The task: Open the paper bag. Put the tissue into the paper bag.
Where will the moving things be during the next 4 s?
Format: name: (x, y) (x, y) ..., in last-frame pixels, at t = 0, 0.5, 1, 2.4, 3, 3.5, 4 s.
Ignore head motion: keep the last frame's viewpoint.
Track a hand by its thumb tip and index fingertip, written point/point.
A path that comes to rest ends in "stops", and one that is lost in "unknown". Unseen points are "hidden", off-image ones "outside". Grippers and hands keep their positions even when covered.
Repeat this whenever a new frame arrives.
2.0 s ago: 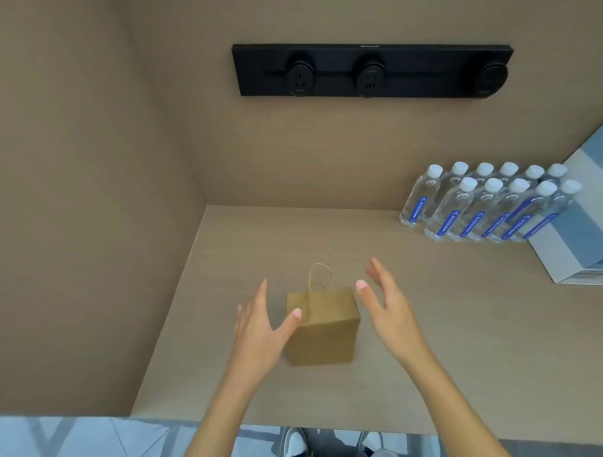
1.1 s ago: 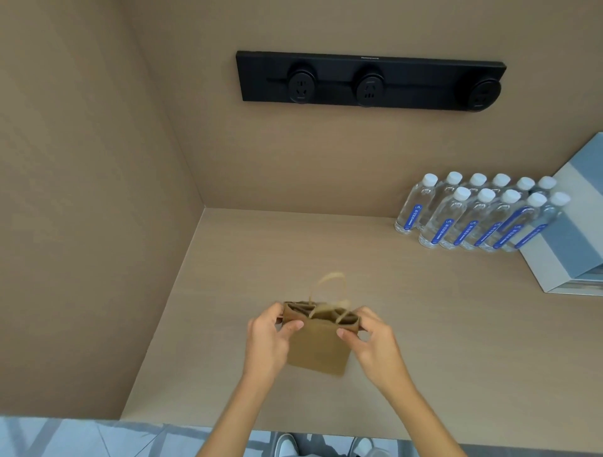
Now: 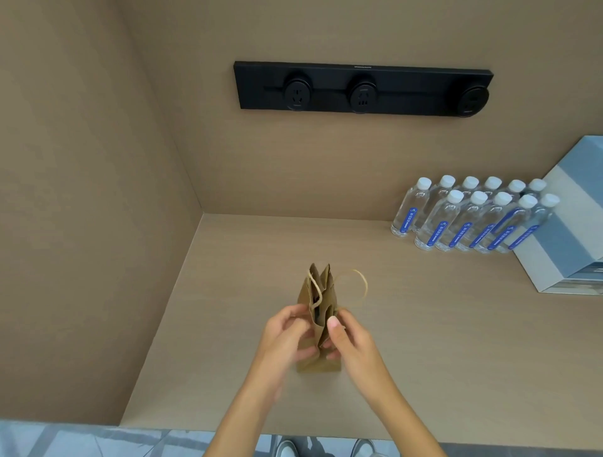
brown paper bag: (318, 318) (318, 320) (314, 325) (316, 351) (321, 340) (332, 342) (325, 345)
white tissue: hidden hidden (316, 358) (316, 358) (316, 358) (314, 361) (325, 319)
left hand: (308, 319)/(316, 308) (311, 312)/(318, 317) (288, 319)/(284, 318) (288, 340)/(284, 328) (279, 348)/(295, 306) (285, 352)/(302, 308) (308, 348)/(314, 308)
right hand: (327, 318)/(315, 320) (332, 319)/(317, 317) (342, 323)/(336, 308) (350, 339)/(347, 339) (355, 342)/(346, 342) (341, 364)/(339, 362) (335, 312)/(340, 314)

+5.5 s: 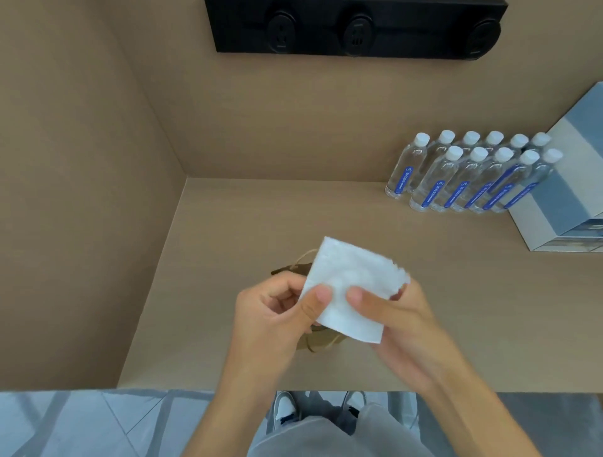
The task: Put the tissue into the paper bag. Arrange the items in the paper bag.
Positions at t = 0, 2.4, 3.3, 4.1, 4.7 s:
brown paper bag: (311, 320) (307, 315) (317, 312) (310, 304) (315, 305)
white tissue: (353, 287) (284, 333) (295, 335) hidden hidden
paper cup: hidden hidden (311, 320) (296, 321) (296, 322)
left hand: (328, 288)/(327, 298) (273, 345)/(276, 287) (285, 340)/(284, 285) (280, 336)/(280, 281) (279, 333)/(285, 278)
right hand: (350, 287)/(328, 268) (298, 326)/(297, 337) (333, 309)/(343, 316) (326, 312)/(315, 309) (318, 320)/(311, 314)

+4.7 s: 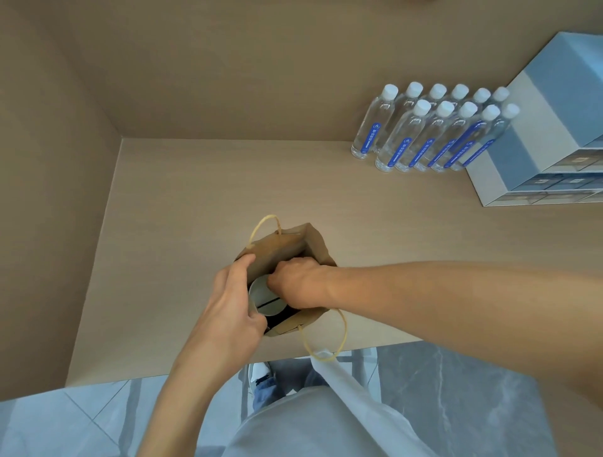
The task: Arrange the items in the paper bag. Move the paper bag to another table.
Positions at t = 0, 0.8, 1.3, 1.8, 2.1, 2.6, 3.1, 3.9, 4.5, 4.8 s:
brown paper bag: (287, 278) (290, 274) (285, 280) (284, 293) (290, 294) (284, 296) (398, 307) outside outside outside
left hand: (251, 311)/(252, 251) (249, 298)/(259, 241) (244, 263)/(224, 226) (238, 264)/(263, 272) (274, 296)/(265, 269) (268, 293)/(269, 288) (369, 286)/(371, 295) outside outside outside
right hand: (291, 292)/(283, 286) (297, 273)/(299, 280) (338, 277)/(326, 233) (325, 242)/(307, 267) (304, 288)/(307, 261) (308, 286)/(309, 285) (422, 302)/(421, 296) outside outside outside

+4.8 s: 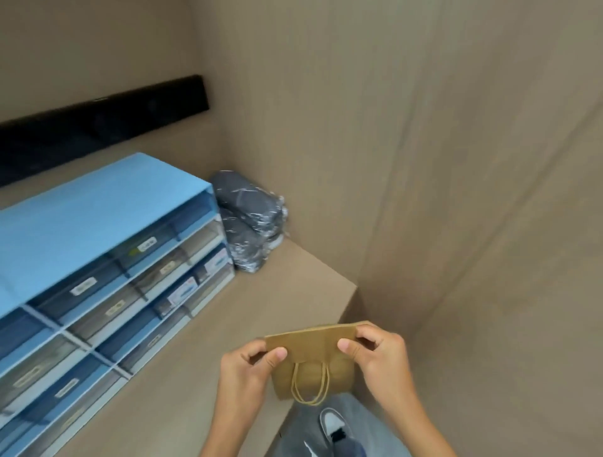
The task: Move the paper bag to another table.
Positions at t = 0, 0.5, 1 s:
brown paper bag: (312, 359) (256, 305) (220, 303)
left hand: (283, 352)/(280, 358) (233, 319)/(239, 313) (196, 324)/(204, 315)
right hand: (339, 346)/(336, 344) (265, 287)/(272, 288) (228, 287)/(229, 288)

